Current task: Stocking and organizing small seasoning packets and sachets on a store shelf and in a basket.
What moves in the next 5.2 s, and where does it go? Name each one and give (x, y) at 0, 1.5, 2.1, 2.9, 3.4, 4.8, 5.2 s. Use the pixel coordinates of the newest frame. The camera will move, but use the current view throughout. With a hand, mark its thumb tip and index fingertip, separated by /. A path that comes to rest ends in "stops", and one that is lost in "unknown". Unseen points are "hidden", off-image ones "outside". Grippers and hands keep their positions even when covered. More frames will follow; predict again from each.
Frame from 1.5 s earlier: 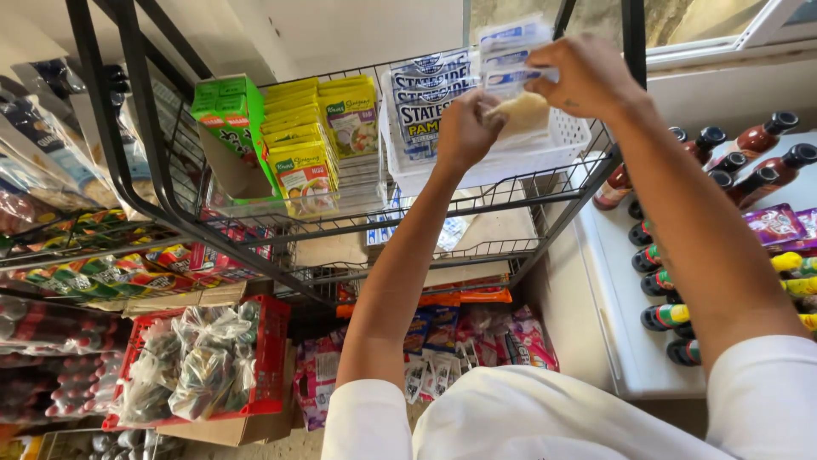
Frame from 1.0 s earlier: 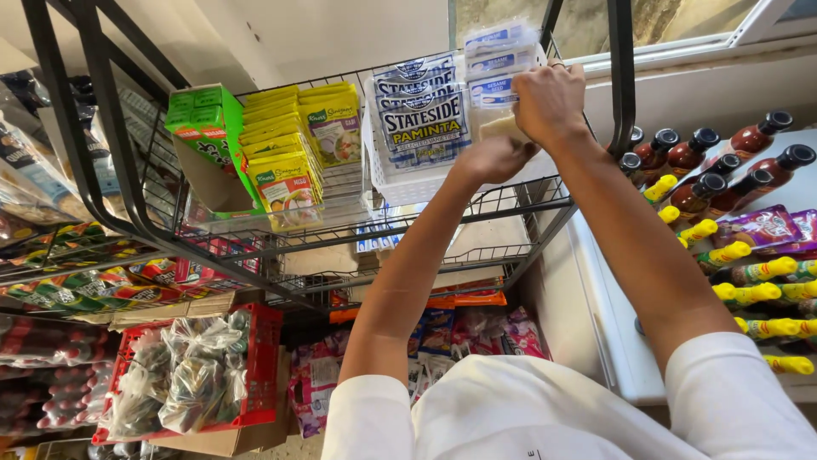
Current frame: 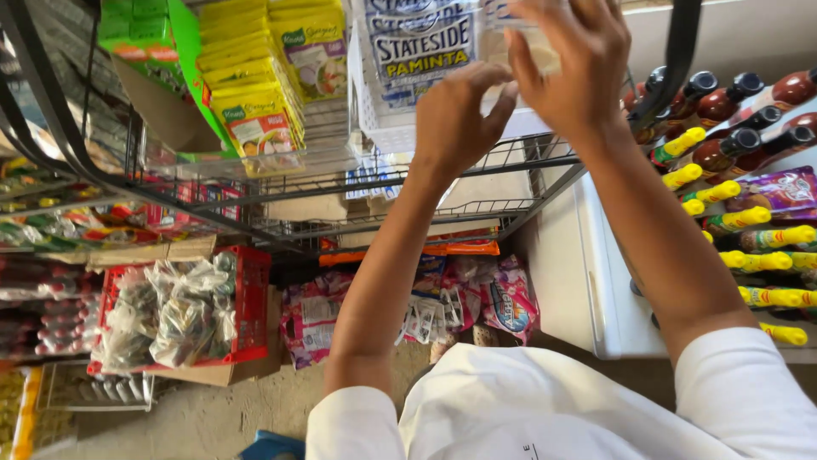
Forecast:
sesame seed packet: hidden (434, 248) (402, 273) (445, 182) (531, 47) (510, 35) (510, 45)
left hand: (512, 90)/(510, 80) (381, 263)/(410, 238) (359, 293)/(382, 273) (389, 221)/(385, 208) (515, 38)/(507, 37) (566, 83)/(525, 77) (573, 83)/(549, 64)
right hand: (517, 34)/(526, 16) (395, 294)/(387, 266) (376, 328)/(365, 288) (428, 201)/(429, 187) (572, 37)/(574, 15) (521, 31)/outside (510, 42)/outside

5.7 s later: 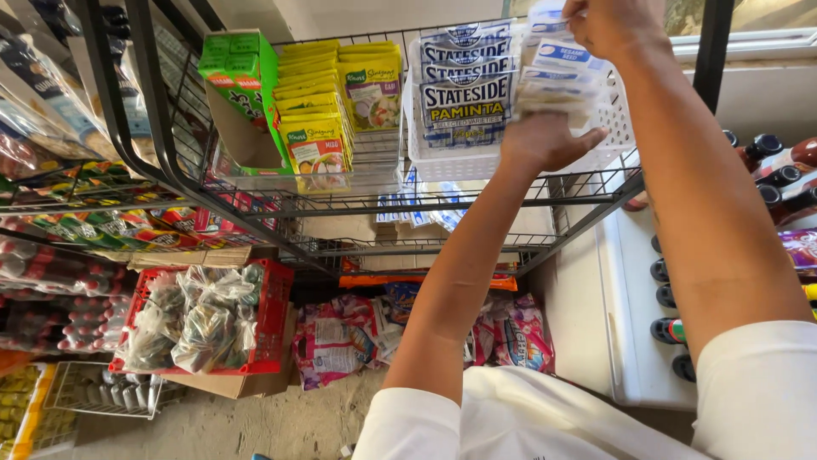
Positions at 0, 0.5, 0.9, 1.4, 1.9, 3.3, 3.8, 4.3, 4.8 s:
sesame seed packet: (557, 92) (553, 80) (553, 76) (550, 78) (556, 82) (552, 127) stops
sesame seed packet: hidden hidden hidden hidden hidden (493, 205) (473, 203) (449, 257) (455, 302)
left hand: (607, 136)/(576, 106) (602, 137)/(554, 81) (607, 139)/(566, 122) (605, 138)/(556, 148) (605, 135)/(558, 144) (437, 303)/(442, 304) (442, 294)/(445, 291) (430, 269)/(455, 256) (436, 294)/(456, 281)
right hand: (573, 27)/(571, 21) (562, 42)/(578, 10) (578, 82)/(573, 51) (554, 80)/(546, 53) (557, 79)/(555, 16) (481, 241)/(478, 214) (471, 227)/(477, 221) (443, 310)/(436, 271) (458, 311)/(464, 276)

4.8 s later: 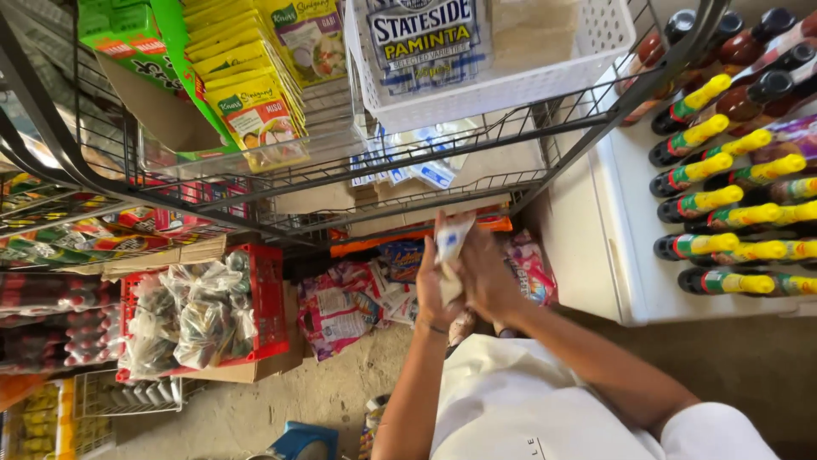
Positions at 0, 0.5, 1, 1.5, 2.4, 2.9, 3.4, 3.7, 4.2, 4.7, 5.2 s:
sesame seed packet: (451, 253) (458, 260) (541, 9) outside (525, 5) (523, 27) stops
sesame seed packet: hidden hidden hidden hidden hidden hidden (440, 162) (433, 180) (406, 225) (426, 259) (493, 207)
left hand: (430, 249)/(449, 232) (466, 271)/(471, 257) (504, 47)/(493, 43) (578, 53)/(536, 80) (596, 61)/(548, 72) (468, 110)/(463, 102) (411, 241)/(417, 241) (404, 239)/(400, 232) (381, 241)/(407, 220) (410, 252)/(437, 233) (481, 202)/(472, 188)
right hand: (456, 264)/(457, 225) (475, 269)/(473, 194) outside outside outside (496, 184)/(489, 186) (428, 175)/(430, 150) (428, 170)/(434, 165) (411, 282)/(395, 234) (422, 261)/(420, 216) (511, 190)/(487, 181)

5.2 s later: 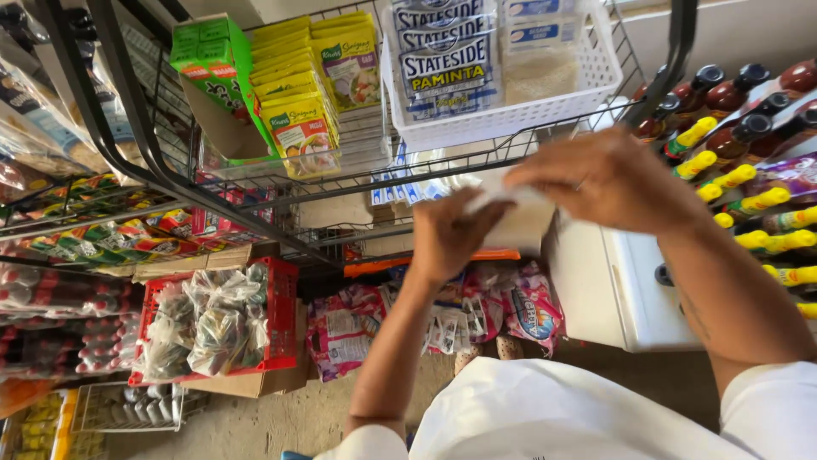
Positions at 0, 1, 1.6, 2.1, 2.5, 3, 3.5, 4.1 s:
sesame seed packet: (513, 215) (536, 69) (539, 58) (543, 82) stops
sesame seed packet: hidden hidden hidden hidden (452, 212) (455, 207) (422, 258) (449, 284)
left hand: (503, 208)/(495, 196) (584, 102)/(542, 115) (599, 105)/(544, 107) (500, 175)/(496, 157) (418, 273)/(420, 273) (419, 269)/(396, 253) (395, 264)/(416, 247) (430, 285)/(452, 279)
right hand: (531, 192)/(511, 182) (549, 65)/(538, 21) (557, 46)/outside (509, 179)/(511, 185) (453, 220)/(428, 197) (446, 200)/(449, 200) (408, 312)/(402, 268) (429, 266)/(420, 223)

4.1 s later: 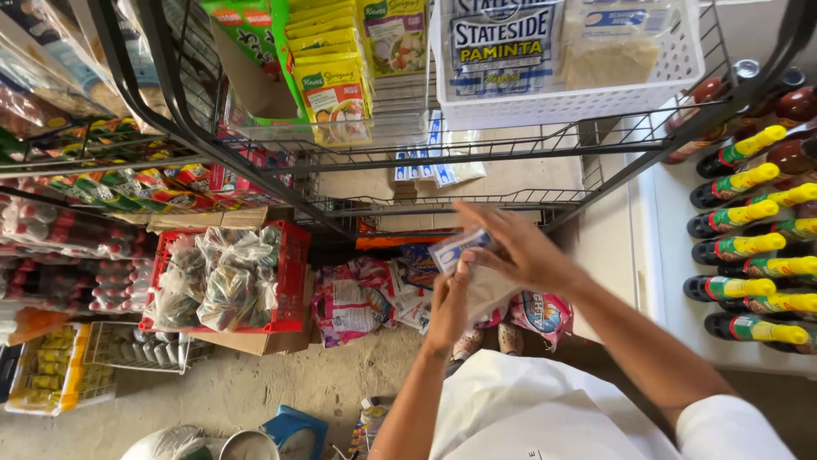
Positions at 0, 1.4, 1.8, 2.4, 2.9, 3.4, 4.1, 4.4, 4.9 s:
sesame seed packet: (472, 266) (584, 37) (597, 44) (599, 57) stops
sesame seed packet: hidden hidden hidden (444, 168) (436, 178) (432, 185) (435, 214) (434, 213) (452, 219)
left hand: (460, 264)/(482, 261) (629, 64)/(586, 90) (578, 84)/(575, 54) (372, 270)/(373, 234) (256, 387)/(259, 354) (306, 363)/(311, 325) (336, 277)/(350, 236) (405, 235)/(434, 220) (431, 226)/(452, 219)
right hand: (469, 245)/(461, 199) (619, 11)/(619, 7) (625, 21)/outside (449, 176)/(449, 169) (441, 174)/(445, 171) (435, 171)/(436, 169) (445, 233)/(448, 232) (420, 276)/(413, 235) (442, 271)/(443, 227)

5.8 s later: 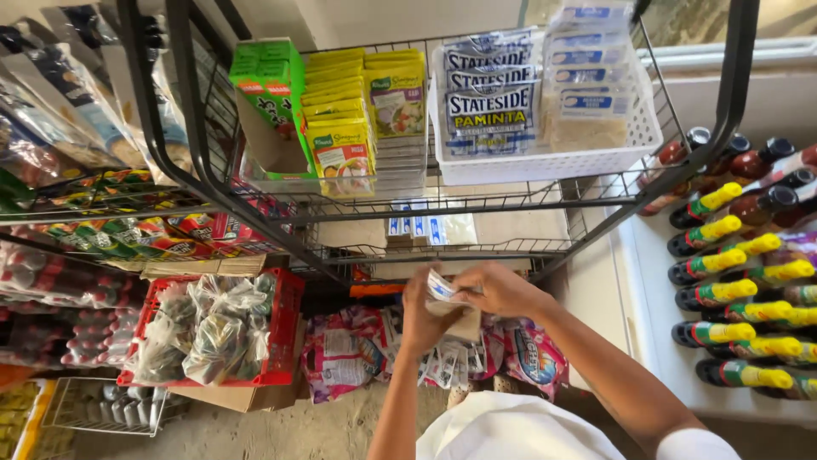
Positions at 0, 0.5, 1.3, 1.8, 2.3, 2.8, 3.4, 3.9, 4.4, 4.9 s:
sesame seed packet: (453, 304) (536, 196) (568, 112) (569, 104) (568, 97) (564, 105) (578, 124) stops
sesame seed packet: (453, 230) (453, 230) (453, 230) (453, 230) (453, 230) (453, 230) (453, 230) (440, 243) (439, 249) (428, 287)
left hand: (469, 307)/(442, 266) (517, 216)/(516, 201) (594, 154)/(571, 150) (589, 159)/(575, 151) (584, 160)/(564, 155) (579, 168)/(570, 152) (550, 160)/(550, 152) (388, 333)/(392, 327) (411, 300)/(397, 279) (430, 299)/(456, 284)
right hand: (458, 301)/(454, 291) (596, 179)/(590, 171) (602, 106)/(590, 91) (576, 112)/(588, 68) (611, 99)/(583, 79) (590, 130)/(577, 35) (563, 142)/(566, 100) (444, 254)/(435, 220) (447, 235)/(453, 236) (437, 316)/(445, 272)

